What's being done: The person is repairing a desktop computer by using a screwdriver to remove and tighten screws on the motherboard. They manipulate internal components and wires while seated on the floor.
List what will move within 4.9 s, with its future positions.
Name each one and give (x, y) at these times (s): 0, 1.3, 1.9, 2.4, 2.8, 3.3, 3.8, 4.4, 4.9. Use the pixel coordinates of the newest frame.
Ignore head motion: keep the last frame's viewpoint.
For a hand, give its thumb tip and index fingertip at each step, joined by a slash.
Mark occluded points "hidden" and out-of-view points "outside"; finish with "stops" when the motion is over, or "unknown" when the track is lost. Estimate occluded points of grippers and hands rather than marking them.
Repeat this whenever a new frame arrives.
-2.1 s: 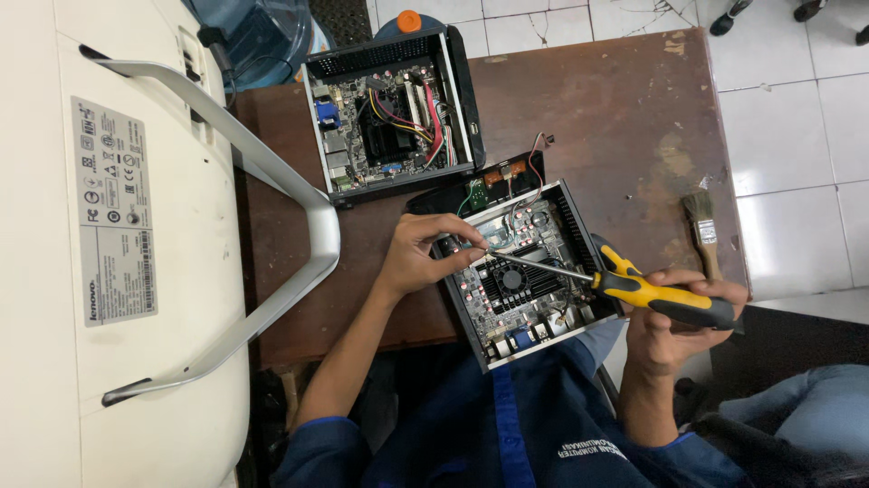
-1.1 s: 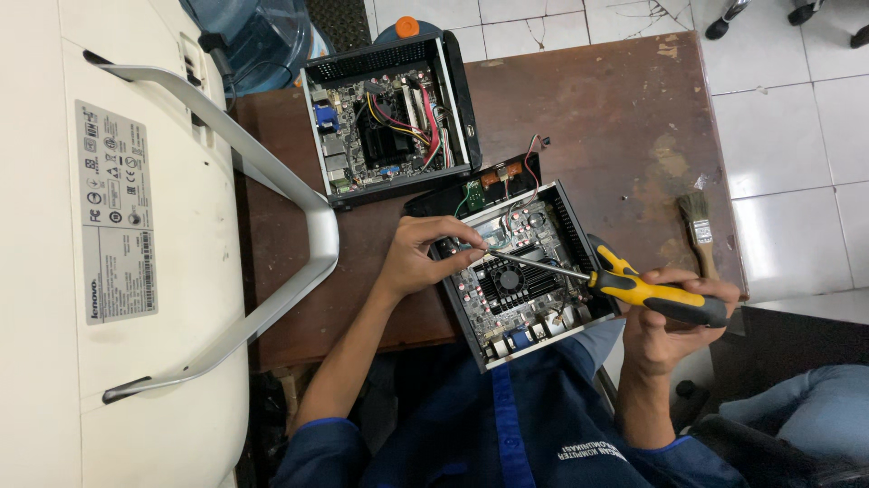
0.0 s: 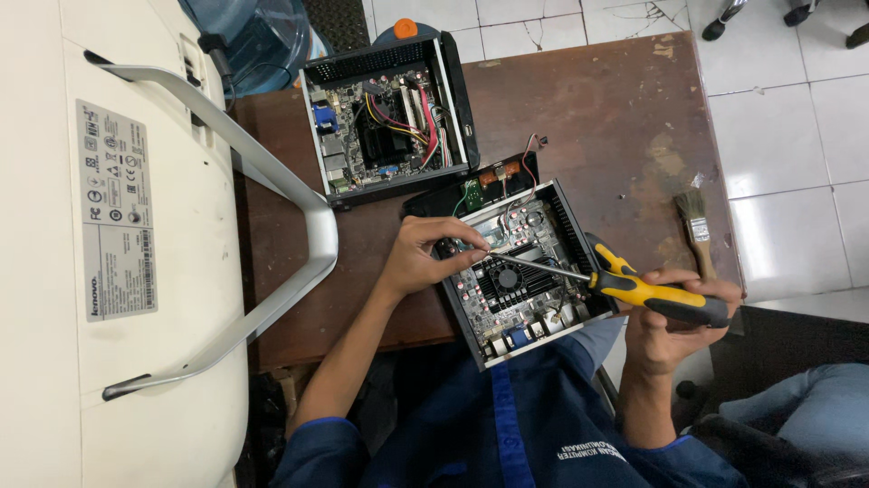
large yellow and black screwdriver: (634, 291) (649, 293) (684, 298) (689, 303) (690, 304) (688, 307) (621, 316) (595, 331) (576, 331)
left hand: (484, 255)/(483, 247) (462, 225)/(463, 232) (421, 203)/(421, 195) (415, 197)/(413, 189) (414, 196)/(412, 189) (416, 199)/(414, 191) (418, 207)/(420, 197) (427, 208)/(424, 194) (479, 265)/(476, 268)
right hand: (651, 322)/(696, 290) (668, 318)/(707, 292) (706, 317)/(750, 305) (715, 330)/(759, 309) (717, 326)/(760, 309) (714, 337)/(755, 310) (647, 338)/(674, 304) (610, 353)/(632, 316) (588, 340)/(606, 320)

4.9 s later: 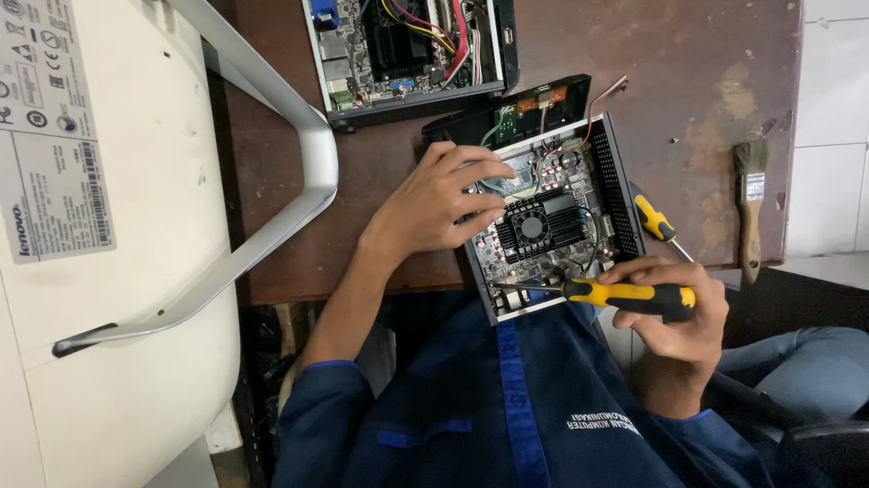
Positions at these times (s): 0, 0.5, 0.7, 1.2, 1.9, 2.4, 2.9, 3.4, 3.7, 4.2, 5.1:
large yellow and black screwdriver: (604, 294) (595, 304) (585, 312) (544, 318) (544, 308) (560, 304) (542, 320) (528, 315) (542, 314) (540, 312) (536, 330)
left hand: (502, 211)/(498, 214) (501, 210)/(498, 211) (499, 209)/(500, 207) (515, 364)/(529, 298) (553, 335)/(576, 310) (567, 347)/(583, 336) (568, 364)/(588, 357) (552, 377)/(558, 350) (553, 350)/(564, 341) (559, 346)/(565, 341) (549, 356)/(553, 339)
right hand: (617, 305)/(642, 285) (598, 336)/(620, 300) (584, 351)/(607, 311) (529, 340)/(540, 298) (547, 305)/(547, 261) (532, 326)/(541, 277) (538, 345)/(542, 294) (528, 323)/(531, 284) (524, 315)/(523, 280) (530, 336)/(541, 280) (537, 341)/(536, 293)

